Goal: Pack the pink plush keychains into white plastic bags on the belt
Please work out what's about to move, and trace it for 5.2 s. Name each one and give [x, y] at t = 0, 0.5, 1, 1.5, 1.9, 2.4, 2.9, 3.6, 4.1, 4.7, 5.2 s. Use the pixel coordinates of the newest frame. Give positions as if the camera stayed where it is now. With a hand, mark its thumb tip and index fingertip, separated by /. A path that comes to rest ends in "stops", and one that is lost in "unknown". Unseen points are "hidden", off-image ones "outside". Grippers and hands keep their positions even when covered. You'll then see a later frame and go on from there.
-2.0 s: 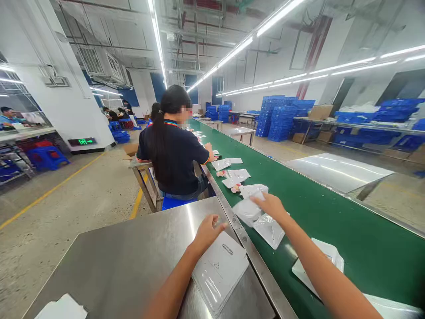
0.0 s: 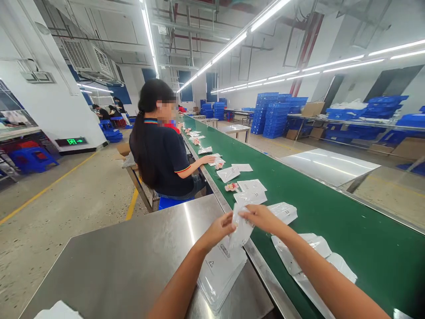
white plastic bag: [240, 226] [269, 225] [269, 225] [269, 225] [269, 225] [269, 225] [269, 225] hidden hidden hidden hidden
white plastic bag: [252, 186] [259, 188] [234, 193] [221, 212] [231, 218] [238, 220] [261, 215] [315, 227] stops
pink plush keychain: [232, 187] [232, 187] [237, 196] [240, 204] [244, 206] [255, 219] hidden hidden hidden hidden hidden
white plastic bag: [242, 167] [242, 167] [242, 167] [242, 167] [242, 167] [242, 167] [242, 167] [287, 194] [236, 203] [237, 222] [263, 239]
pink plush keychain: [219, 166] [219, 166] [219, 166] [219, 166] [219, 166] [219, 166] [219, 166] [219, 166] [231, 179] [247, 197] hidden
left hand: [237, 224]/[238, 214] [229, 229]/[229, 215] [241, 221]/[227, 191] [222, 209]/[223, 211] [235, 221]/[233, 217] [242, 227]/[239, 220] [255, 228]/[249, 208] [234, 216]/[233, 207] [234, 207]/[230, 193] [233, 221]/[233, 221] [245, 229]/[243, 219]
right hand: [241, 213]/[245, 223] [244, 191]/[248, 191] [239, 190]/[239, 196] [242, 197]/[246, 202] [238, 197]/[241, 196] [245, 209]/[246, 213] [264, 211]/[265, 220] [258, 190]/[261, 189] [237, 189]/[236, 196] [244, 188]/[246, 193] [240, 213]/[239, 219]

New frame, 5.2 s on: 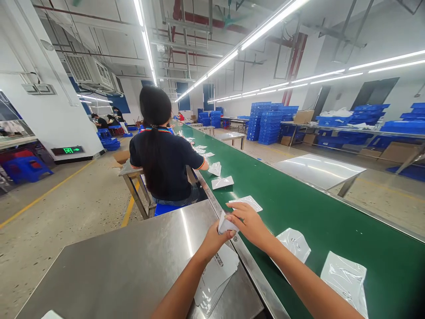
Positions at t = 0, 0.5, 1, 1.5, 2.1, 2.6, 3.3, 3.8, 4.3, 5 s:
white plastic bag: [227, 224] [260, 228] [275, 235] [307, 255] [307, 255] [307, 255] hidden hidden hidden hidden
white plastic bag: [247, 203] [247, 203] [247, 203] [262, 226] [217, 253] [195, 257] [199, 209] [194, 203] [201, 211] [262, 230]
pink plush keychain: hidden hidden hidden [209, 174] [209, 174] [209, 174] [209, 174] [197, 177] hidden hidden
left hand: [235, 231]/[234, 222] [222, 223]/[220, 213] [212, 231]/[212, 223] [213, 228]/[215, 222] [219, 241]/[219, 237] [208, 244]/[213, 240] [201, 211]/[205, 212] [207, 215]/[207, 217] [225, 224]/[225, 219] [209, 214]/[211, 210]
right hand: [230, 216]/[230, 222] [266, 211]/[273, 219] [276, 218]/[283, 220] [247, 231]/[250, 232] [238, 231]/[239, 237] [209, 229]/[209, 233] [220, 182]/[221, 184] [208, 178]/[209, 181] [220, 205]/[223, 214] [267, 215]/[273, 222]

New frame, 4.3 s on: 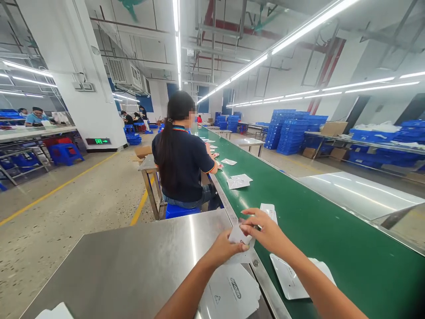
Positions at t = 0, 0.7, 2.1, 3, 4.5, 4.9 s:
white plastic bag: [240, 241] [303, 267] [337, 316] [337, 316] hidden hidden
white plastic bag: [241, 179] [241, 179] [241, 179] [241, 179] [286, 232] [296, 244]
left hand: [249, 247]/[248, 239] [228, 229]/[229, 223] [219, 232]/[223, 230] stops
right hand: [245, 222]/[246, 233] [299, 243]/[305, 252] [237, 254]/[234, 249] [236, 252]/[233, 248] [264, 216]/[266, 212] [269, 225]/[272, 222]

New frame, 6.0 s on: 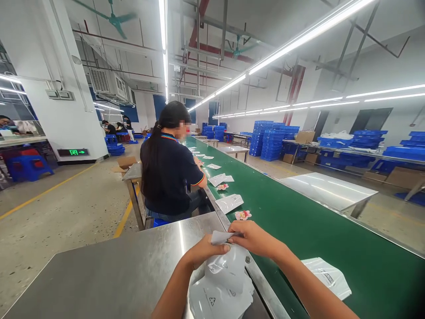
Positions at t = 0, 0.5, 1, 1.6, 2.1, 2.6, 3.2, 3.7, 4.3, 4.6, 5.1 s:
white plastic bag: [227, 257] [224, 247] [227, 247] [285, 263] [307, 285] [307, 285] [307, 285] [307, 285] hidden hidden hidden
pink plush keychain: [243, 214] [241, 220] [237, 232] hidden hidden hidden hidden hidden hidden hidden hidden
white plastic bag: [219, 297] [219, 297] [219, 297] [219, 297] [220, 295] [220, 270] [216, 244] [213, 253] [268, 248] [282, 243] [282, 243]
pink plush keychain: [222, 187] [222, 187] [222, 187] [222, 187] [222, 187] [222, 187] [229, 209] hidden hidden hidden hidden
white plastic bag: hidden hidden hidden [228, 197] [228, 197] [228, 197] [228, 197] [228, 197] [228, 197] [258, 211] [264, 212]
left hand: [230, 246]/[233, 242] [230, 239]/[231, 241] [243, 250]/[242, 243] [220, 230]/[225, 227] [219, 233]/[224, 233] [230, 253]/[234, 248] [228, 240]/[226, 240] [242, 248]/[241, 243] [219, 229]/[221, 223] [215, 231]/[219, 228] [213, 230]/[217, 229]
right hand: [231, 238]/[231, 239] [244, 209]/[247, 218] [239, 222]/[241, 225] [288, 238]/[293, 242] [230, 273]/[239, 272] [227, 241]/[229, 244] [237, 202]/[238, 208] [233, 236]/[234, 242] [281, 227]/[285, 228] [262, 205]/[263, 205] [249, 205]/[249, 206]

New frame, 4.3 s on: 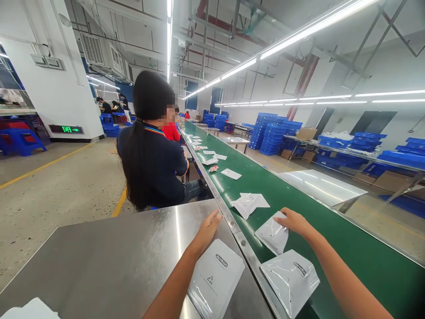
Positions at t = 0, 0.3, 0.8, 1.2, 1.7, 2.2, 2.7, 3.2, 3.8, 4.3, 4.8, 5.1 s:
white plastic bag: [273, 233] [290, 229] [290, 229] [290, 229] [290, 229] hidden hidden hidden hidden hidden hidden hidden
white plastic bag: [257, 200] [260, 203] [266, 206] [227, 215] [221, 224] [215, 213] [220, 213] [228, 222] [281, 236] [297, 255] stops
pink plush keychain: [213, 168] [213, 168] [213, 168] [213, 168] [213, 168] [224, 179] [224, 194] hidden hidden hidden hidden hidden
white plastic bag: [231, 174] [231, 174] [231, 174] [231, 174] [231, 174] [231, 174] [231, 174] [231, 174] [231, 174] [270, 204] [277, 217] [282, 230]
left hand: [220, 214]/[221, 209] [215, 216]/[218, 214] [213, 215]/[217, 215] [224, 227]/[222, 205] [219, 216]/[223, 215] [216, 218]/[218, 221] [225, 224]/[224, 222] [236, 234]/[235, 227] [216, 219]/[216, 213] stops
right hand: [277, 217]/[280, 218] [261, 196]/[261, 196] [247, 195]/[248, 196] [232, 199]/[233, 206] [225, 209]/[230, 213] [225, 179]/[226, 180] [225, 193]/[226, 200] [229, 230]/[228, 232] [277, 213]/[280, 215] [255, 210]/[257, 208] [264, 215]/[259, 207] [268, 219]/[272, 217]

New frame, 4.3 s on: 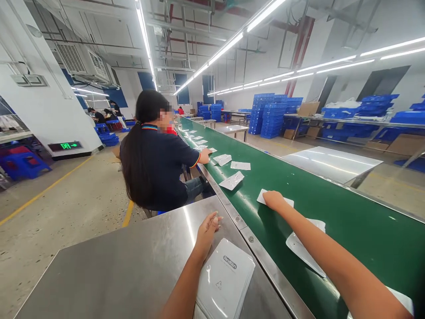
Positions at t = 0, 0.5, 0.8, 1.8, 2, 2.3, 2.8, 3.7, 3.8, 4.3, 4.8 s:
white plastic bag: [275, 199] [284, 211] [293, 225] [225, 273] [223, 271] [223, 271] [223, 271] [223, 271] [223, 271] hidden hidden
white plastic bag: [240, 166] [240, 166] [240, 166] [240, 166] [240, 166] [261, 181] [265, 187] [224, 228] [225, 230] [223, 265] [223, 270]
left hand: [217, 218]/[218, 214] [217, 219]/[218, 214] [216, 219]/[218, 215] [203, 214]/[212, 212] [204, 214]/[212, 212] [204, 214]/[213, 212] [203, 214]/[212, 212] [215, 224]/[219, 222] [213, 223]/[219, 222] [191, 212]/[203, 209] [194, 212]/[205, 210]
right hand: [261, 202]/[263, 199] [272, 206]/[266, 197] [276, 210]/[281, 207] [235, 243]/[234, 232] [243, 206]/[242, 201] [251, 182]/[256, 182] [253, 183]/[254, 187] [241, 213]/[239, 214] [244, 215]/[241, 215] [238, 244]/[238, 248] [232, 221]/[229, 223]

